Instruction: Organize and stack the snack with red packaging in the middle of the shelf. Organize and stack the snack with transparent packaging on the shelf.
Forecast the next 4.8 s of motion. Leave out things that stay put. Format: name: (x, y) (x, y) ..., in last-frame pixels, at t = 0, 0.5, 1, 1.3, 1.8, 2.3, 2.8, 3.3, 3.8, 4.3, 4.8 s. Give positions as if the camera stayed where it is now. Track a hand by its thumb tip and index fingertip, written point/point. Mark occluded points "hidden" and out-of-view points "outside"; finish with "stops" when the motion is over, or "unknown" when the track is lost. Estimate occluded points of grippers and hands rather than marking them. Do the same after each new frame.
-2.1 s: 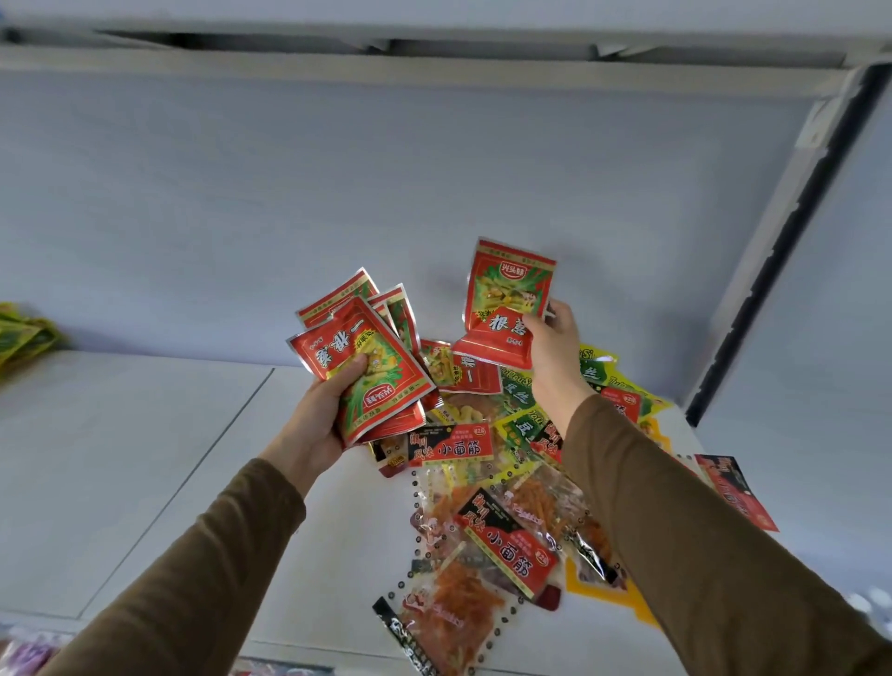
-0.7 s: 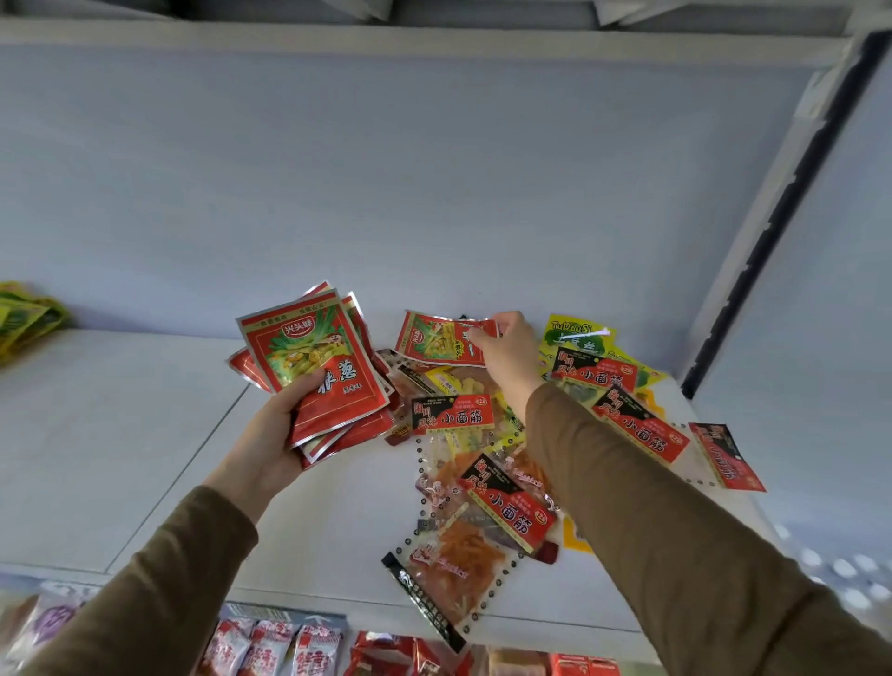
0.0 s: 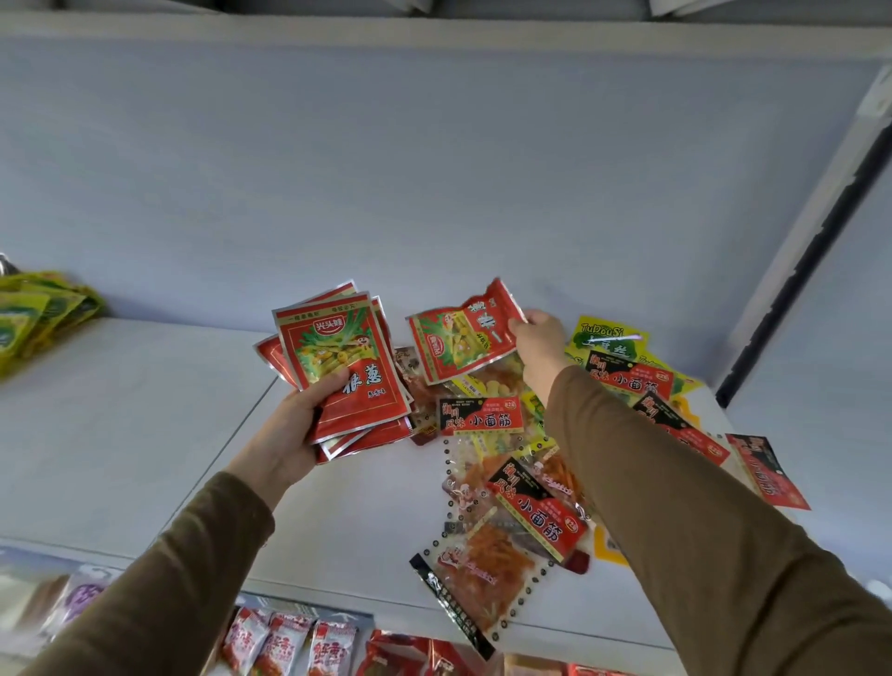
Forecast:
stack of red snack packets: (339, 376) (318, 376) (318, 385) (282, 383) (205, 360) (177, 347) (186, 354) (192, 349) (186, 351) (175, 343) (132, 333)
red snack packet: (341, 364) (301, 362) hidden hidden hidden hidden hidden hidden hidden hidden hidden
red snack packet: (467, 332) (360, 380) (314, 397) (245, 396) (67, 387) (28, 365) outside outside outside stops
left hand: (349, 373)/(347, 374) (319, 373)/(329, 379) (298, 374)/(320, 377) (230, 385)/(255, 385) (51, 368)/(95, 371) (30, 338)/(37, 336) (20, 338)/(22, 304) (19, 350)/outside outside (20, 350)/(31, 305) (182, 396)/(199, 354)
right hand: (512, 323)/(505, 320) (378, 307)/(371, 319) (321, 334)/(318, 331) (247, 334)/(306, 325) (74, 347)/(108, 358) (40, 333)/(97, 332) (6, 322)/(76, 318) (21, 329)/(77, 319) (24, 339)/(56, 327) (61, 363)/(98, 331) (200, 404)/(227, 362)

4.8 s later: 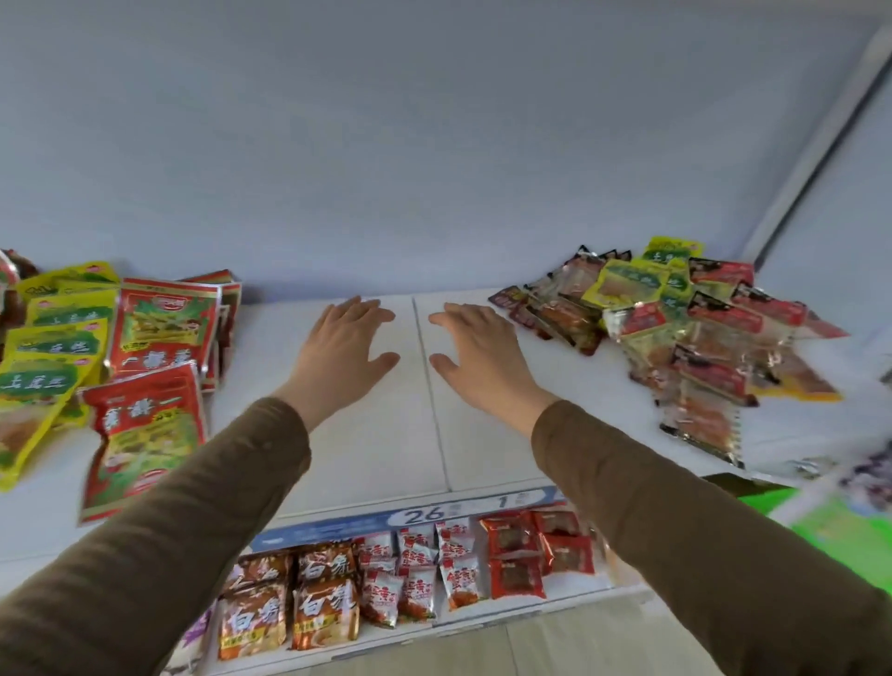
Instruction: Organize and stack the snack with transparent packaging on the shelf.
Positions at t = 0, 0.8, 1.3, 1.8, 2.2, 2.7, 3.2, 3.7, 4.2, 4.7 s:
stack of transparent snack packets: (701, 404) (701, 404) (728, 398) (726, 370) (718, 343) (721, 314) (685, 319) (689, 324) (682, 321) (671, 321)
transparent snack packet: (753, 328) (753, 328) (753, 328) (753, 328) (753, 328) (753, 328) (753, 328) (745, 346) (726, 349) (702, 331)
transparent snack packet: (718, 282) (718, 282) (718, 282) (718, 282) (718, 282) (718, 282) (718, 282) (718, 282) (718, 282) (710, 305)
left hand: (395, 352)/(388, 311) (588, 345)/(575, 301) (710, 393)/(634, 323) (698, 376)/(641, 308) (684, 353)/(616, 304) (716, 322)/(655, 299) (695, 338)/(642, 304) (700, 347)/(646, 319) (692, 339)/(637, 311) (684, 337)/(629, 313)
right hand: (434, 351)/(436, 311) (637, 328)/(634, 290) (738, 360)/(739, 306) (717, 372)/(736, 291) (706, 339)/(765, 267) (700, 308)/(700, 274) (762, 307)/(774, 277) (745, 345)/(790, 283) (743, 322)/(766, 266) (732, 289)/(753, 259)

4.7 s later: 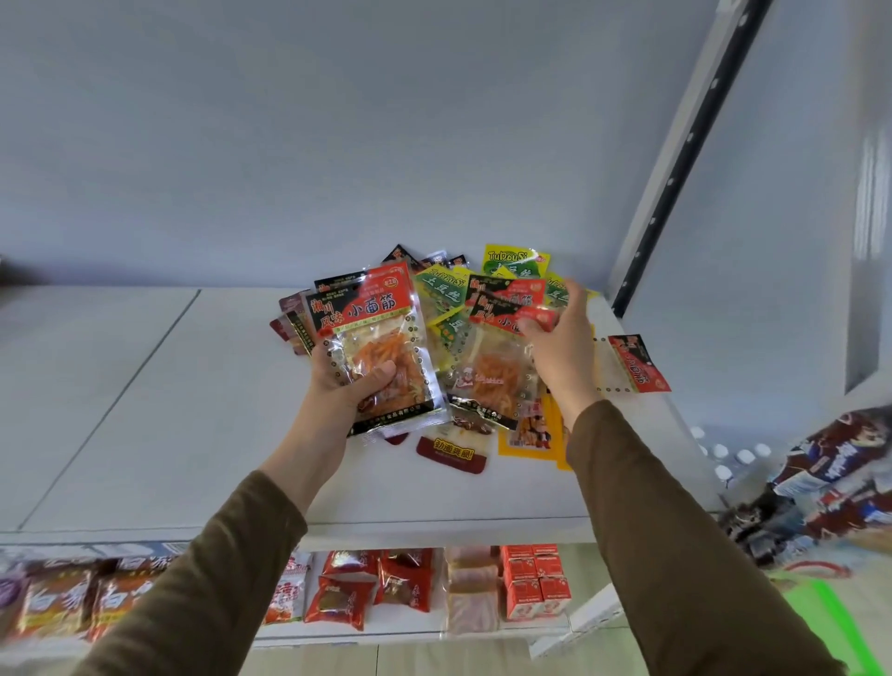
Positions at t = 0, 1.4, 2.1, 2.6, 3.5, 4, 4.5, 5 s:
stack of transparent snack packets: (376, 351) (387, 365) (403, 366) (400, 366) (294, 379) (67, 379) (20, 312) (10, 311)
transparent snack packet: (616, 364) (616, 364) (558, 341) (568, 292) (312, 353) (76, 361) (20, 300) outside
left hand: (396, 373)/(363, 334) (395, 383)/(404, 376) (416, 383)/(412, 372) (421, 382)/(414, 372) (302, 383)/(311, 376) (16, 369)/(64, 378) outside outside
right hand: (521, 315)/(560, 278) (542, 328)/(578, 309) (595, 322)/(632, 336) (622, 262)/(603, 255) (308, 334)/(361, 304) (31, 380)/(82, 376) outside/(45, 299) outside/(5, 286)

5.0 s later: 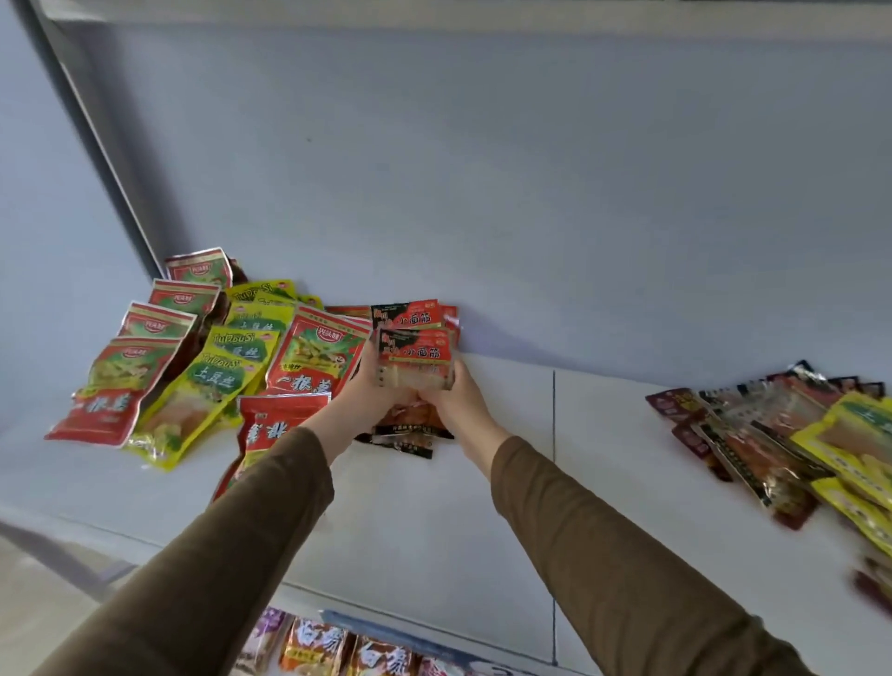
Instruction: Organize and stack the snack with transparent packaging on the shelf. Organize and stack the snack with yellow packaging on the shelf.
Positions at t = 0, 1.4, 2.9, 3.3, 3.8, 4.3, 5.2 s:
stack of transparent snack packets: (414, 374) (387, 405) (623, 389) stops
transparent snack packet: (415, 379) (387, 443) hidden hidden hidden hidden hidden
stack of yellow snack packets: (853, 460) (853, 460) (838, 459) (842, 453) (842, 424) (832, 412) (859, 421)
left hand: (411, 400)/(402, 346) (389, 414)/(382, 349) outside/(884, 428) outside/(889, 430) outside outside/(889, 423) outside
right hand: (410, 377)/(426, 352) (446, 425)/(461, 388) outside outside outside outside outside

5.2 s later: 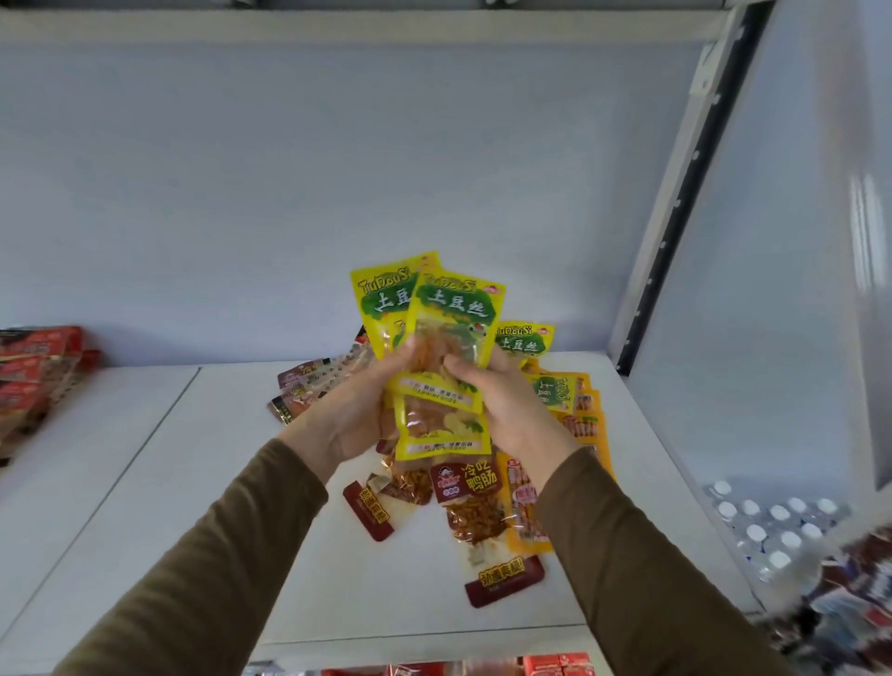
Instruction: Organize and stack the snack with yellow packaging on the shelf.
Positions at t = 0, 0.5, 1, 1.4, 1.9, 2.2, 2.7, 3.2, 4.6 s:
stack of yellow snack packets: (432, 357) (373, 363) (368, 359) (365, 366) (385, 379) (361, 381) (228, 406) (96, 395) (86, 415)
pair of yellow snack packets: (523, 351) (523, 351) (510, 347) (518, 347) (404, 339) (357, 364) (232, 396) (107, 387) (80, 430)
left hand: (421, 336)/(444, 350) (392, 379)/(397, 370) (387, 368)/(389, 359) (381, 373)/(385, 367) (366, 350)/(406, 369) (350, 358)/(381, 370) (218, 406)/(247, 389) (70, 397)/(80, 390) (53, 436)/(12, 368)
right hand: (438, 358)/(446, 338) (530, 369)/(531, 378) (499, 332)/(522, 355) (528, 363)/(546, 348) (436, 355)/(425, 329) (396, 371)/(392, 340) (219, 375)/(295, 362) (94, 388)/(128, 379) (43, 424)/(85, 383)

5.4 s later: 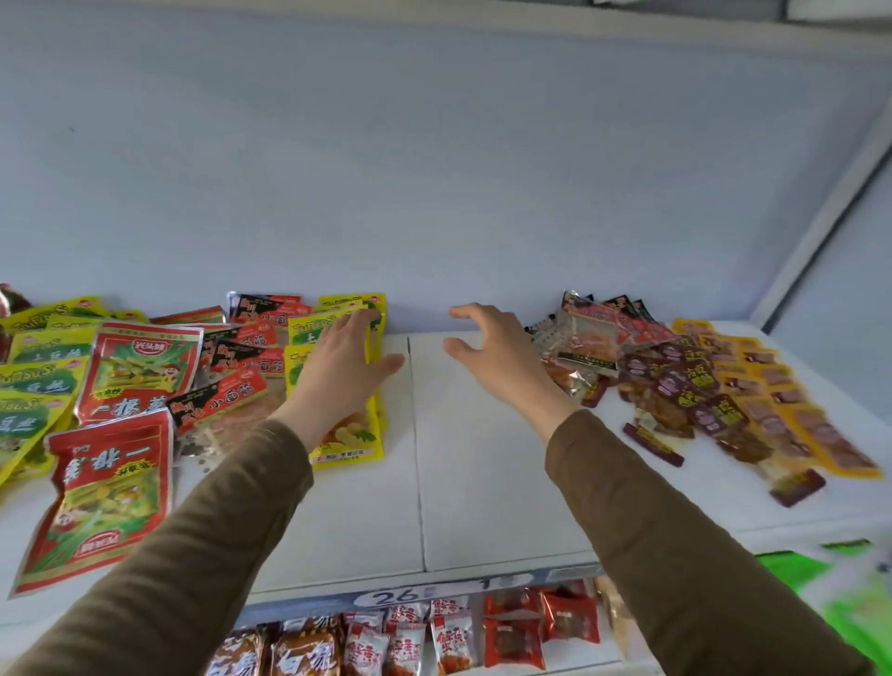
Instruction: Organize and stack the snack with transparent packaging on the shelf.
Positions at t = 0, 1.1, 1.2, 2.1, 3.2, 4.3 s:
bunch of transparent snack packets: (585, 342) (576, 350) (573, 348) (560, 342) (546, 318) (513, 339)
transparent snack packet: hidden (662, 316) (662, 316) (662, 316) hidden (622, 320)
left hand: (398, 356)/(377, 311) (591, 339)/(537, 322) (597, 339)/(528, 324) (590, 358)/(555, 329) (593, 332)/(569, 320) (562, 339)/(535, 330)
right hand: (447, 339)/(452, 311) (631, 338)/(626, 337) (629, 338)/(620, 338) (603, 337)/(601, 324) (586, 300)/(574, 279) (633, 323)/(629, 324)

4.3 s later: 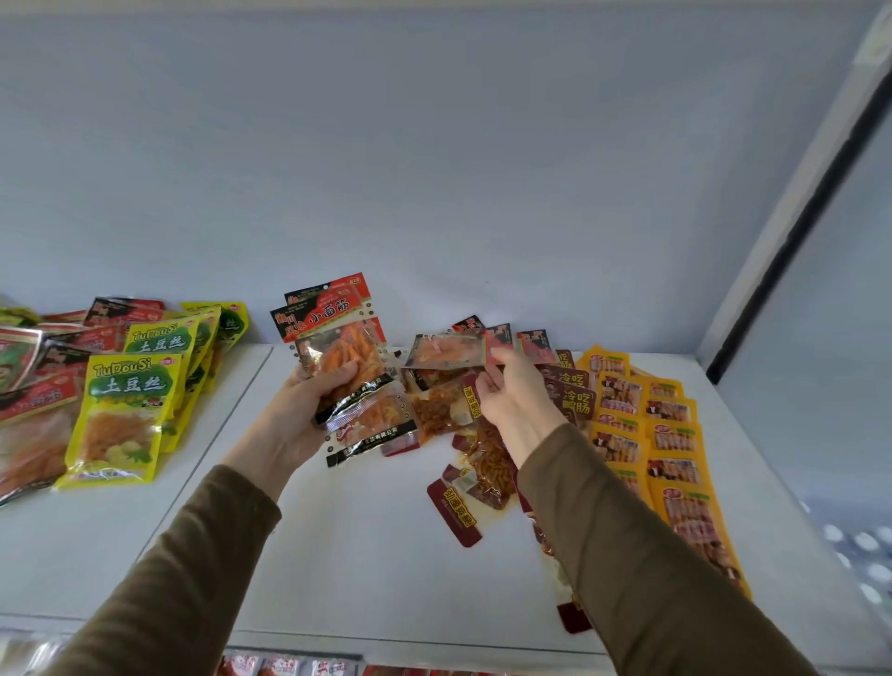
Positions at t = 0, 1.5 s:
bunch of transparent snack packets: (341, 362) (352, 384)
transparent snack packet: (453, 351) (348, 384)
right hand: (486, 353)/(489, 354) (400, 337)/(410, 322)

